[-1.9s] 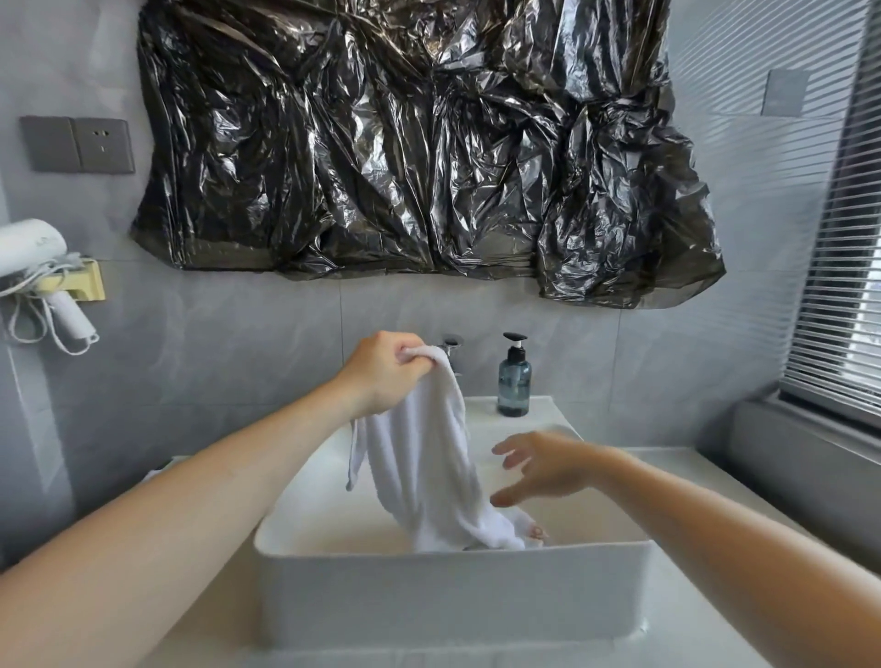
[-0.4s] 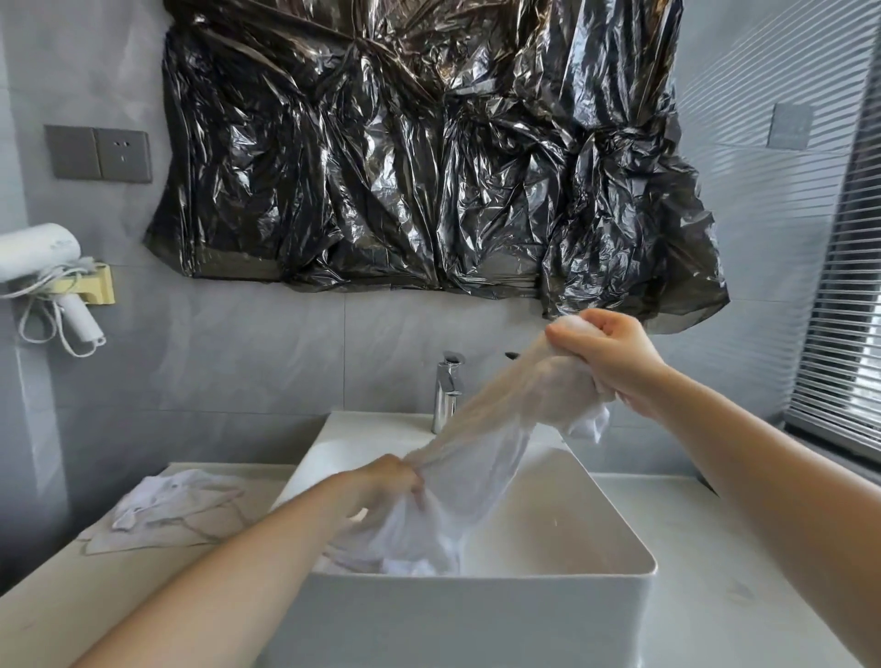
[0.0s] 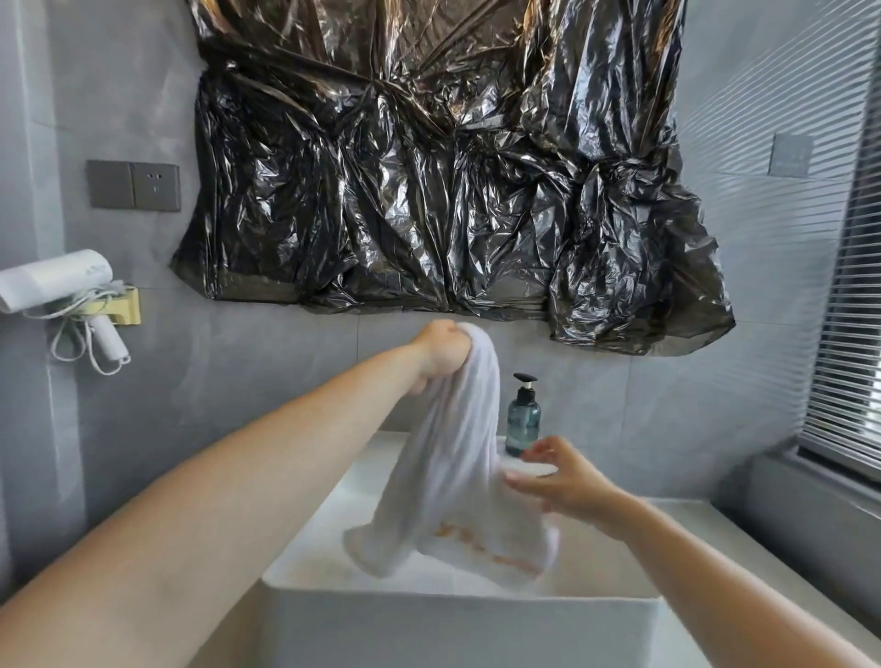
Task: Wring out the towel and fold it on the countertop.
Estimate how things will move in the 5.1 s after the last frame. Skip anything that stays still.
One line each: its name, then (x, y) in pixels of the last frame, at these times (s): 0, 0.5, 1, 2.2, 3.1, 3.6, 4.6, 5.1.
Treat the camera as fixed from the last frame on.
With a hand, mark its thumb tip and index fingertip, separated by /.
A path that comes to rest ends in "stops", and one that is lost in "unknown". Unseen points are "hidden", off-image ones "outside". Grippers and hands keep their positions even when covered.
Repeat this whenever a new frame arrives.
white towel with orange lettering: (454, 461) (491, 400) (466, 454) (460, 466) (482, 463) (457, 474) (480, 458) (452, 464)
left hand: (464, 345)/(474, 354) (398, 343)/(399, 336) (462, 467)/(470, 432) (428, 453)/(459, 429) (446, 463)/(470, 419) (418, 456)/(459, 434) (434, 472)/(469, 415) (397, 469)/(434, 440)
right hand: (498, 479)/(524, 460) (502, 417)/(494, 419) (472, 444)/(450, 416) (460, 504)/(465, 489) (477, 508)/(483, 472) (450, 523)/(451, 509) (475, 496)/(485, 482) (435, 501)/(445, 497)

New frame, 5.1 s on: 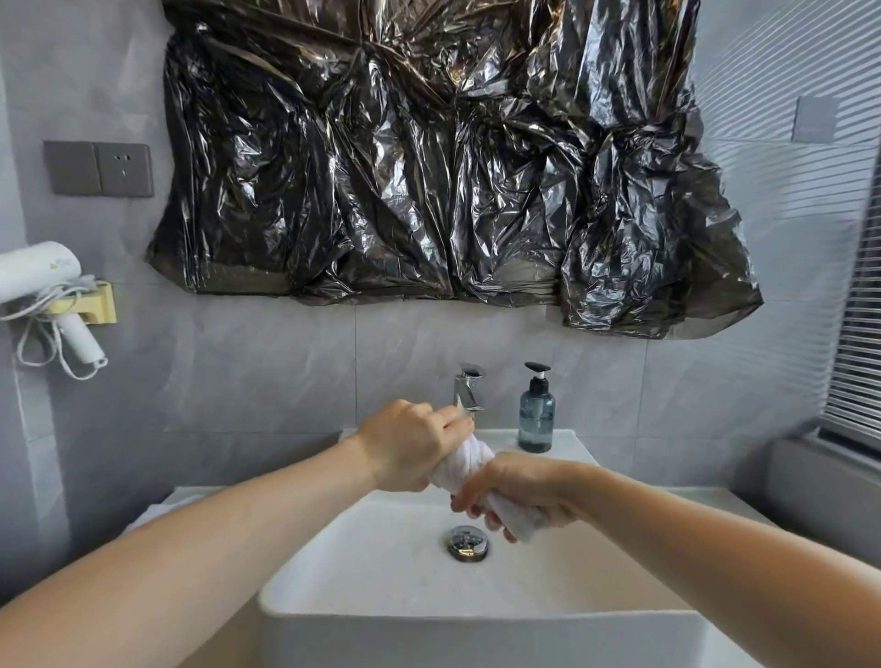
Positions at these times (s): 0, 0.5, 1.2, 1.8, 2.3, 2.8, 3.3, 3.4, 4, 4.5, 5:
white towel with orange lettering: (471, 468) (456, 481) (442, 497) (443, 487) (449, 494) (457, 521) (456, 513) (457, 506) (496, 566) (488, 645) outside
left hand: (408, 475)/(448, 441) (415, 477)/(436, 451) (413, 474)/(445, 432) (402, 472)/(421, 450) (405, 494)/(424, 474) (430, 536)/(440, 476) (414, 520)/(440, 463) (413, 509)/(430, 475) (448, 572)/(425, 540) (393, 606)/(393, 628) outside
right hand: (455, 511)/(465, 506) (466, 500)/(468, 499) (442, 549)/(431, 543) (455, 517)/(455, 509) (469, 515)/(464, 494) (474, 547)/(488, 524) (475, 486)/(472, 512) (476, 477)/(476, 508) (547, 522)/(528, 550) outside/(542, 647) (565, 582)/(589, 590)

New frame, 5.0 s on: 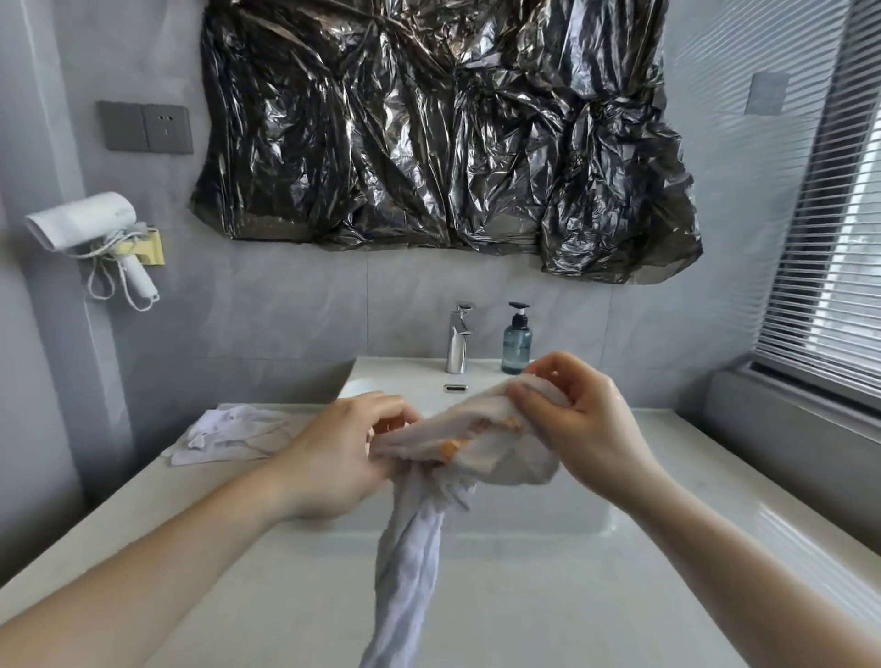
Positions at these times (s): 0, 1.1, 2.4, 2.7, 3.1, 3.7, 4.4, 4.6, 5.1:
white towel with orange lettering: (447, 461) (475, 569) (479, 542) (480, 485) (485, 461) (473, 444) (495, 455) (438, 545) (421, 568)
left hand: (407, 458)/(419, 445) (427, 571)/(391, 549) (314, 474)/(329, 463) (472, 445)/(485, 423) (417, 413)/(381, 416) (343, 440)/(303, 408) (277, 496)/(220, 472) (226, 666)/(188, 639) (278, 641)/(258, 619)
right hand: (510, 386)/(522, 388) (606, 478)/(592, 462) (541, 340)/(540, 341) (510, 276)/(509, 289) (638, 269)/(651, 307) (686, 323)/(683, 348) (713, 390)/(697, 403) (674, 510)/(654, 516) (634, 586)/(670, 577)

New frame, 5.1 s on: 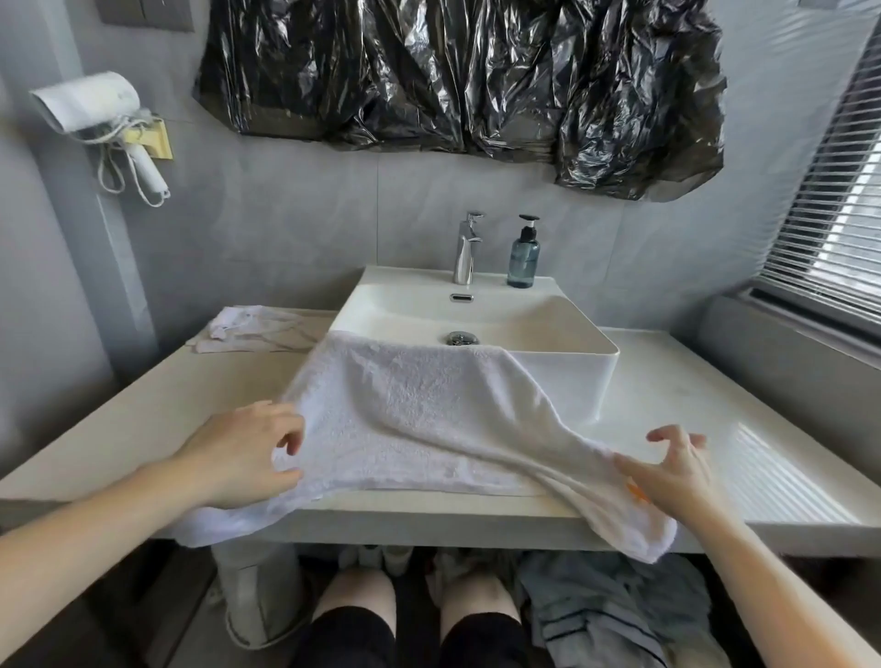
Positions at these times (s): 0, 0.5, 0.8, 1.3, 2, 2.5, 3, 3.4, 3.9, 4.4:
white towel with orange lettering: (427, 427) (439, 453) (415, 484) (306, 469) (263, 467) (290, 480) (260, 486) (324, 443) (287, 397) (222, 391)
left hand: (307, 470)/(290, 454) (355, 525)/(347, 524) (360, 500)/(364, 448) (275, 397)/(291, 392) (261, 470)/(255, 433) (170, 544)/(216, 485) (134, 477)/(187, 456) (263, 386)/(251, 401) (230, 392)/(228, 371) (221, 433)/(220, 402)
right hand: (609, 451)/(642, 448) (662, 420)/(652, 431) (596, 434)/(598, 435) (384, 338)/(389, 329) (374, 503)/(364, 472) (413, 591)/(458, 552) (436, 484)/(417, 488) (455, 404)/(460, 401) (408, 459)/(394, 434) (272, 450)/(291, 427)

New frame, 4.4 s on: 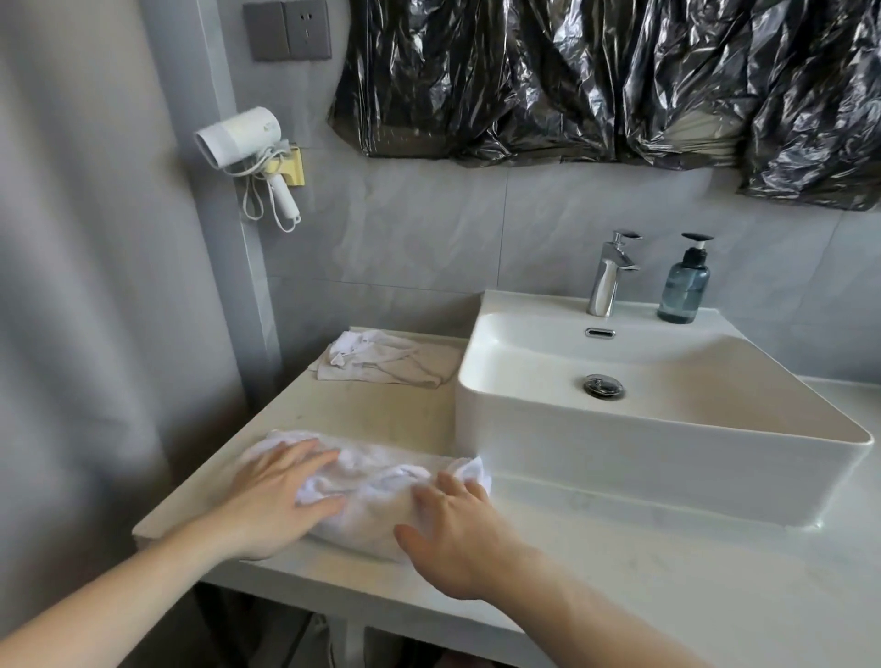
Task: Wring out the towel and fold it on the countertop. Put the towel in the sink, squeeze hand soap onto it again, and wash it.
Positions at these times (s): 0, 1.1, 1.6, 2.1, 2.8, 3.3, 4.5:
white towel with orange lettering: (365, 493) (360, 388) (366, 372) stops
white towel: (388, 358) (396, 353) (403, 359) (469, 271) (620, 372) (618, 395) (606, 398)
blue soap pump bottle: (684, 287) (684, 287) (684, 287) (684, 287) (684, 287) (684, 287) (680, 368)
left hand: (344, 494)/(342, 451) (370, 376)/(359, 340) (367, 348)/(364, 349) (505, 192)/(484, 202) (572, 373)/(572, 341) (583, 362)/(553, 360) (546, 345)/(531, 339)
right hand: (398, 529)/(415, 493) (382, 470)/(390, 416) (401, 427)/(396, 394) (485, 301)/(517, 274) (683, 391)/(687, 355) (708, 259)/(726, 266) (657, 300)/(639, 321)

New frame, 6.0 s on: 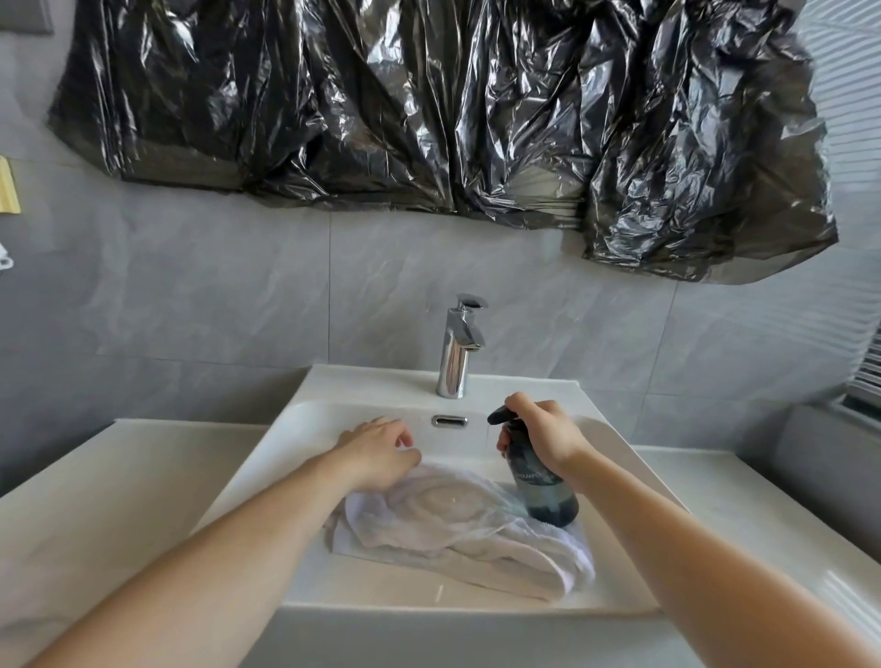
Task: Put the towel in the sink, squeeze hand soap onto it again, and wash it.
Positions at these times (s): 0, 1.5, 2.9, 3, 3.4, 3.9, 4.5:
white towel: (454, 528) (464, 512) (442, 507) (441, 509) (446, 515) (461, 487) (471, 464)
blue soap pump bottle: (540, 477) (539, 353) (540, 362) stops
left hand: (416, 449)/(410, 443) (425, 453)/(420, 455) (493, 297)/(480, 291) (494, 296)/(474, 297) (496, 280)/(477, 282) (429, 498)/(419, 462) (461, 380)/(472, 413)
right hand: (508, 400)/(486, 431) (564, 277)/(538, 314) (510, 450)/(511, 462) (510, 449)/(509, 459) (509, 456)/(505, 466) (522, 408)/(520, 420) (474, 385)/(476, 404)

